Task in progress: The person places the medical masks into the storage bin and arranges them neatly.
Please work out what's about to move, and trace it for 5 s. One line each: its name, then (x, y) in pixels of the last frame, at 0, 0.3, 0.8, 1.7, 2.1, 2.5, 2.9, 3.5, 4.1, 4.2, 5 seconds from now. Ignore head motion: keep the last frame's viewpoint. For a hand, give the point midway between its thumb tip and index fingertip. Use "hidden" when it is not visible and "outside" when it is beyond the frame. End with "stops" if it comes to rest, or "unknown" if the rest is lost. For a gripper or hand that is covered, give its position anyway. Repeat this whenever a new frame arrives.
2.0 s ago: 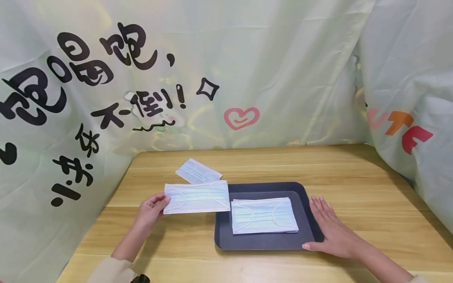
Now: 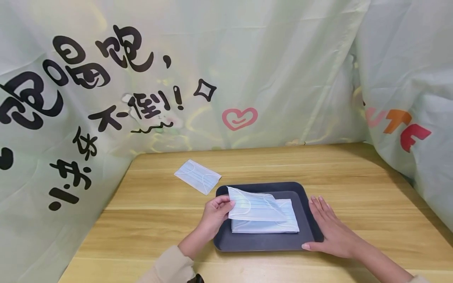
light blue medical mask: (257, 206) (261, 204) (267, 208) (264, 214) stops
left hand: (239, 203) (245, 200) (250, 204) (239, 213) (234, 212) (224, 205) (210, 202) (205, 202) (203, 198) (203, 199) (201, 205)

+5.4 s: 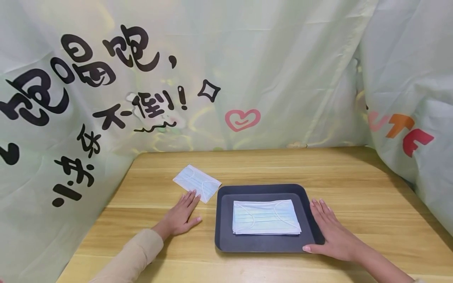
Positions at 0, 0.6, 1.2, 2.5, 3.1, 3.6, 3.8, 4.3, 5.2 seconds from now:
left hand: (203, 208) (198, 188) (191, 175) (183, 179) (182, 184) (182, 188) (182, 190) (183, 187) (170, 182)

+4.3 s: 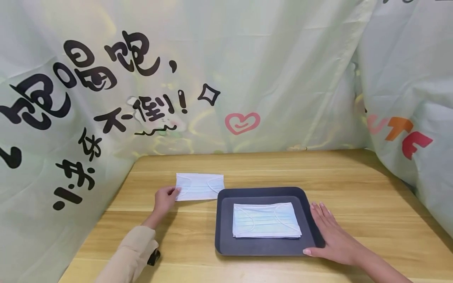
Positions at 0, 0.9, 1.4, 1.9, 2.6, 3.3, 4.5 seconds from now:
light blue medical mask: (200, 186) (190, 183) (190, 182) (201, 183) (221, 193) (245, 202) hidden
left hand: (183, 190) (170, 185) (173, 183) (180, 185) (200, 193) (226, 199) unknown

